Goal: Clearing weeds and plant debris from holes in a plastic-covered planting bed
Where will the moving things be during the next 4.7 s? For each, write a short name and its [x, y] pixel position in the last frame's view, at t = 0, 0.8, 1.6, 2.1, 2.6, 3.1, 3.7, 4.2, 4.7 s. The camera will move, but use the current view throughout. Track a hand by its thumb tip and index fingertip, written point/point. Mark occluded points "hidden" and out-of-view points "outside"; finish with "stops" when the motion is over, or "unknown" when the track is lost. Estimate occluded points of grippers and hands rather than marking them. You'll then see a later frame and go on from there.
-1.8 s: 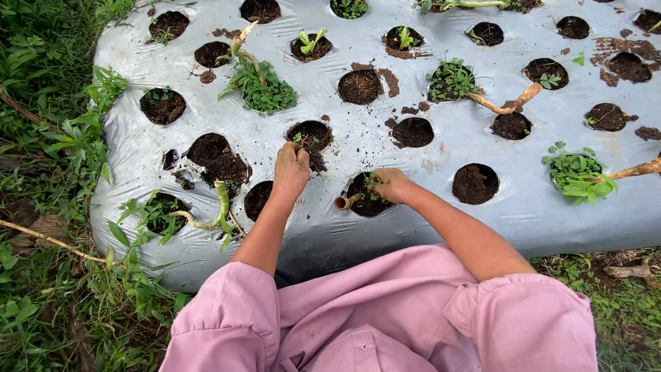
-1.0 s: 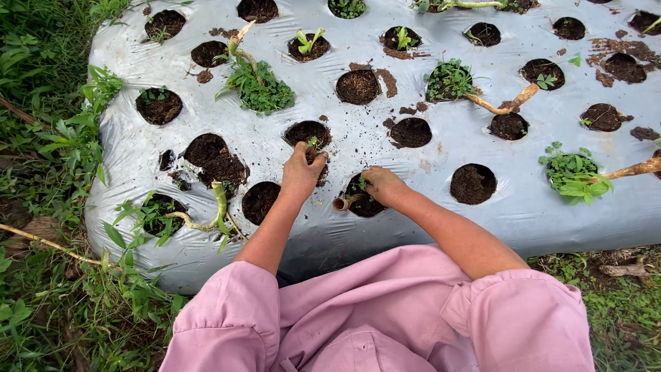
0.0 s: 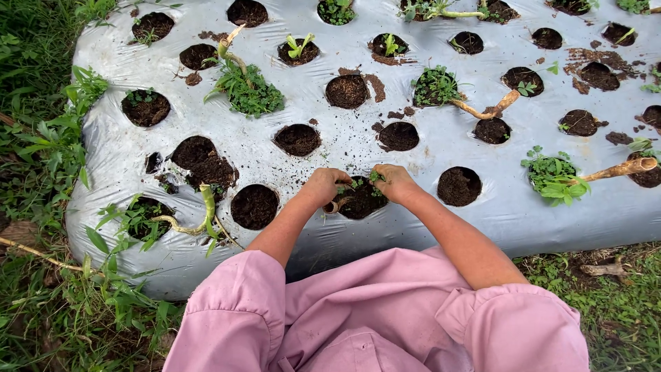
bunch of small green weeds: [344, 186] [357, 177] [290, 155] [305, 177] [296, 175] [290, 157] [296, 142] [293, 132] [209, 153]
bunch of leafy weeds with soil: [376, 179] [376, 178] [357, 185] [324, 161] [307, 148] [339, 153] [357, 195] [367, 177] [296, 144]
left hand: [340, 188]/[348, 183] [354, 192]/[360, 193] [301, 163]/[295, 155] [325, 209]/[321, 187] [295, 181]/[298, 172] [297, 165]/[295, 150] [293, 146]/[300, 139] [303, 136]/[304, 132] [218, 146]/[218, 141]
right hand: [377, 181]/[377, 170] [377, 183]/[377, 172] [358, 195]/[352, 184] [328, 164]/[325, 154] [305, 151]/[306, 139] [337, 162]/[335, 155] [362, 200]/[357, 192] [363, 190]/[363, 183] [300, 152]/[295, 138]

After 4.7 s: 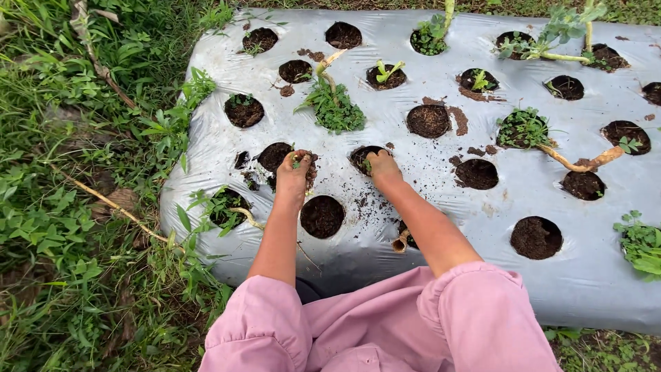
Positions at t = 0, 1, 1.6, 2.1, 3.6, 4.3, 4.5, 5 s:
bunch of small green weeds: [296, 162] [241, 170] [269, 178] [267, 180] [255, 186] [234, 184] [240, 184] [236, 236]
bunch of leafy weeds with soil: [369, 164] [294, 186] [300, 188] [307, 174] [280, 169] [275, 165] [306, 154] [289, 238]
left hand: [306, 158]/[306, 153] [252, 163]/[251, 163] [265, 185]/[273, 172] [270, 191]/[269, 182] [259, 186]/[251, 180] [233, 184]/[233, 181] [245, 183]/[248, 179] [245, 229]/[243, 228]
right hand: [372, 172]/[369, 158] [297, 190]/[297, 186] [301, 193]/[295, 186] [298, 181]/[298, 175] [277, 169]/[277, 165] [272, 169]/[272, 166] [298, 162]/[297, 158] [292, 237]/[288, 232]

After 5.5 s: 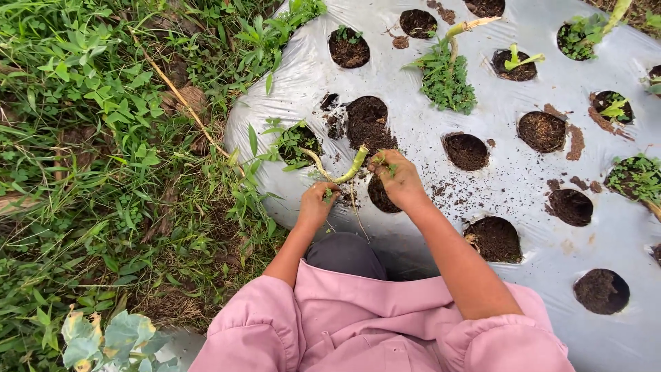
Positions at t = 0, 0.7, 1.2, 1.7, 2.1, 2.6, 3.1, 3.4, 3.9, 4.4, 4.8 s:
bunch of small green weeds: [327, 193] [364, 170] [389, 146] [259, 166] [255, 166] [288, 158] [276, 156] [302, 143] [277, 155] [246, 179] [274, 162]
bunch of leafy weeds with soil: [384, 165] [441, 169] [430, 159] [371, 183] [371, 169] [315, 138] [321, 134] [342, 150] [335, 144] [300, 139] [323, 142]
left hand: [338, 193]/[339, 189] [361, 174]/[367, 172] [395, 153]/[393, 149] [269, 167]/[264, 160] [261, 167]/[265, 164] [297, 168]/[294, 166] [280, 161]/[275, 152] [308, 145]/[304, 135] [281, 152]/[278, 151] [255, 185]/[255, 183] [274, 166]/[275, 159]
right hand: [375, 163]/[372, 162] [439, 174]/[444, 162] [426, 163]/[430, 156] [373, 192]/[376, 178] [369, 173]/[375, 161] [319, 144]/[318, 138] [310, 145]/[317, 141] [334, 159]/[338, 154] [328, 152]/[327, 145] [307, 143]/[300, 137] [326, 146]/[323, 134]

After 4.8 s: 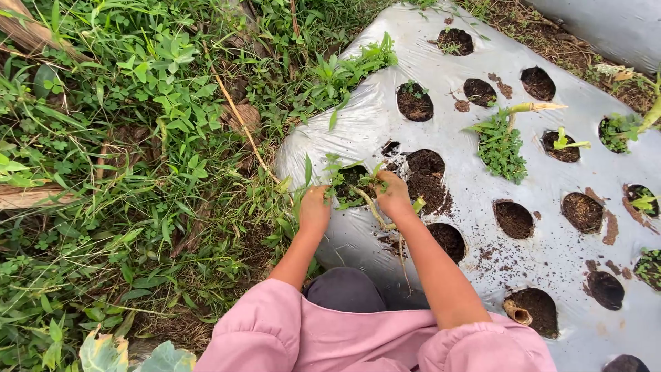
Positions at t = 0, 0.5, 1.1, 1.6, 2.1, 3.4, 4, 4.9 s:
bunch of small green weeds: [327, 192] [335, 181] [294, 209] [301, 207] [302, 203] [298, 203] [302, 205] [354, 186]
bunch of leafy weeds with soil: [376, 181] [384, 192] [351, 183] [351, 194] [350, 191] [348, 191] [361, 177] [394, 181]
left hand: [328, 196]/[329, 190] [338, 186]/[334, 182] [302, 211]/[296, 209] [306, 211]/[304, 209] [307, 213]/[307, 206] [305, 211]/[304, 207] [307, 210]/[304, 203] [352, 195]/[353, 192]
right hand: [378, 185]/[377, 173] [384, 203]/[386, 191] [356, 182]/[350, 183] [359, 199]/[352, 193] [357, 196]/[350, 188] [357, 191]/[344, 192] [360, 180]/[352, 174] [384, 188]/[385, 176]

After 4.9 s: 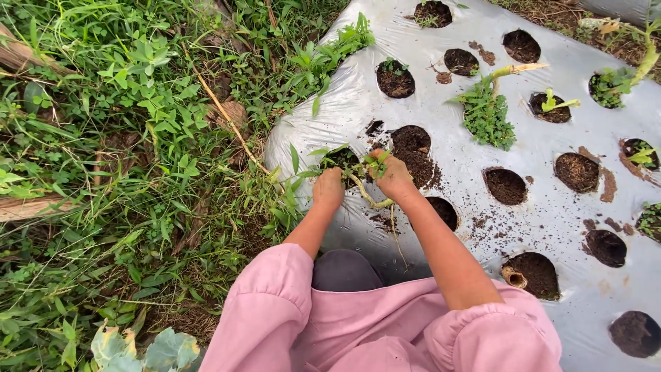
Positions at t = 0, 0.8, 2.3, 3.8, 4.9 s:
bunch of small green weeds: [339, 174] [284, 199] [315, 164] [321, 168] [315, 197]
bunch of leafy weeds with soil: [376, 163] [356, 165] [351, 167] [370, 155] [334, 168]
left hand: [338, 182]/[339, 180] [294, 204]/[284, 196] [312, 172]/[310, 169] [327, 182]/[317, 173] [321, 199]/[310, 196]
right hand: [366, 171]/[366, 160] [361, 170]/[355, 160] [347, 173]/[347, 163] [359, 159]/[367, 151] [334, 167]/[339, 161]

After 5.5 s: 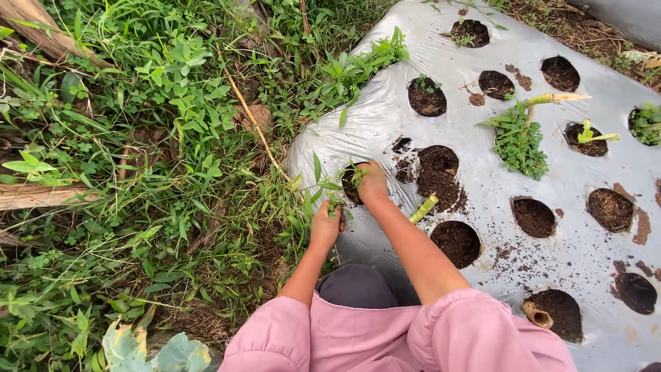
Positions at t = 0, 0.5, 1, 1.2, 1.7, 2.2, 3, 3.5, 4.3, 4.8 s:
bunch of small green weeds: [333, 202] [335, 202] [365, 188] [357, 166] [373, 176] [283, 193] [363, 177] [378, 177] [325, 179] [284, 197]
bunch of leafy weeds with soil: [358, 175] [360, 166] [418, 165] [437, 174] [424, 178] [339, 183] [417, 184] [420, 190] [351, 183] [310, 187]
left hand: [337, 206]/[330, 199] [337, 206]/[331, 202] [355, 193]/[356, 189] [349, 177]/[350, 169] [374, 182]/[370, 171] [293, 202]/[274, 202] [359, 187]/[358, 179] [365, 185]/[374, 172] [337, 187]/[321, 183] [289, 207]/[276, 201]
right hand: [360, 164]/[361, 166] [362, 164]/[358, 165] [396, 166]/[403, 162] [421, 176]/[425, 173] [403, 176]/[406, 172] [350, 186]/[345, 173] [405, 193]/[415, 184] [403, 196]/[415, 192] [360, 183]/[356, 178] [318, 202]/[309, 180]

